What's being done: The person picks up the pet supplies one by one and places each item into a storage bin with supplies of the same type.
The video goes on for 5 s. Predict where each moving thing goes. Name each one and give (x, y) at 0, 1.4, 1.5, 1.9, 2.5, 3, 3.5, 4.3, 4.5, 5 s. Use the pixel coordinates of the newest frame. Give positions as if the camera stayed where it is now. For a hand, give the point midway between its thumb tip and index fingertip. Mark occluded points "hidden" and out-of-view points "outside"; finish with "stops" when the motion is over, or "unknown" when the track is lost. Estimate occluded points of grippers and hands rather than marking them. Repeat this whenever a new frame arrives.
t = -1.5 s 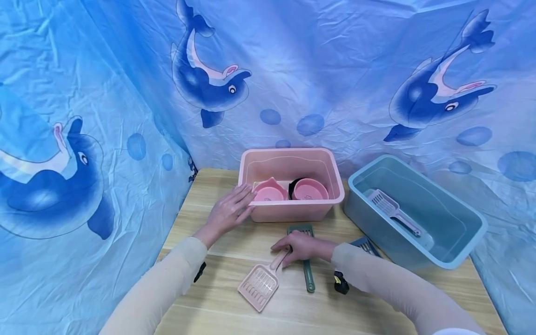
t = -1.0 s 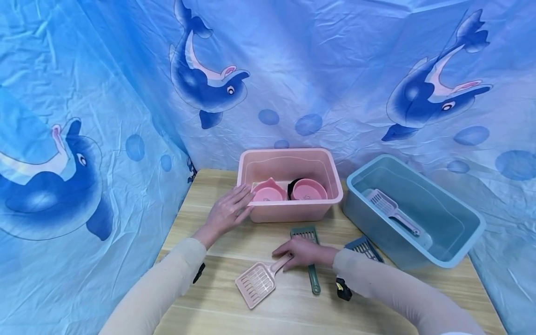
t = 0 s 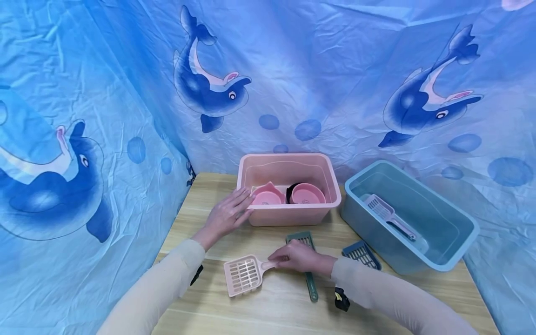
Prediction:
pink litter scoop: (252, 273) (343, 200) (352, 194) (382, 182) (402, 184) (404, 191) (393, 198) (390, 213) stops
right hand: (268, 266) (368, 206) (377, 200) (409, 191) (428, 193) (429, 199) (415, 203) (378, 197) (358, 202) (328, 224)

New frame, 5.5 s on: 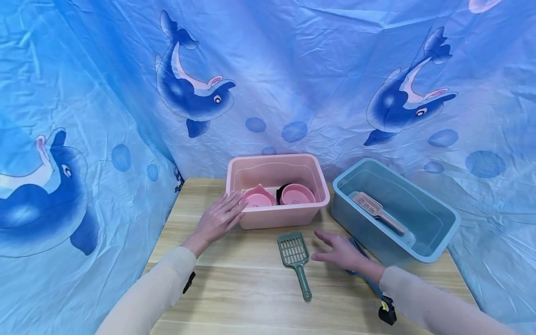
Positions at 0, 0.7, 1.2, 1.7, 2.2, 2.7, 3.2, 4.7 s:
green litter scoop: (296, 261) (296, 261) (296, 262) (294, 260) (295, 260) (295, 259) (303, 244) (376, 181)
right hand: (308, 244) (297, 258) (298, 261) (302, 259) (303, 265) (306, 262) (317, 248) (391, 190)

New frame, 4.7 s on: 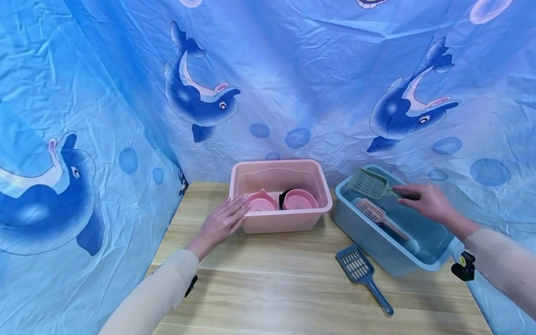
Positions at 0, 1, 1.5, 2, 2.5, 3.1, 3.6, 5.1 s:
green litter scoop: (379, 187) (378, 216) stops
dark blue litter scoop: (362, 274) (362, 274) (362, 274) (362, 274) (362, 274) (362, 274) (361, 274) (332, 271)
right hand: (394, 196) (387, 205) (367, 200) (351, 213) (344, 237) (351, 258) (357, 268) (333, 265)

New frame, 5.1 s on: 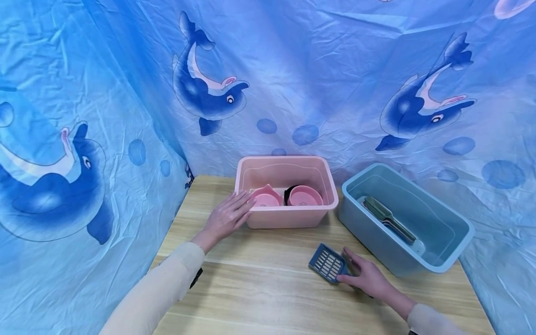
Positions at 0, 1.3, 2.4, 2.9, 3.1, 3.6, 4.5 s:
dark blue litter scoop: (337, 269) (335, 270) (342, 217) (366, 192) (375, 189) (388, 197) (384, 216)
right hand: (337, 263) (345, 278) (354, 225) (380, 199) (390, 196) (400, 205) (388, 207)

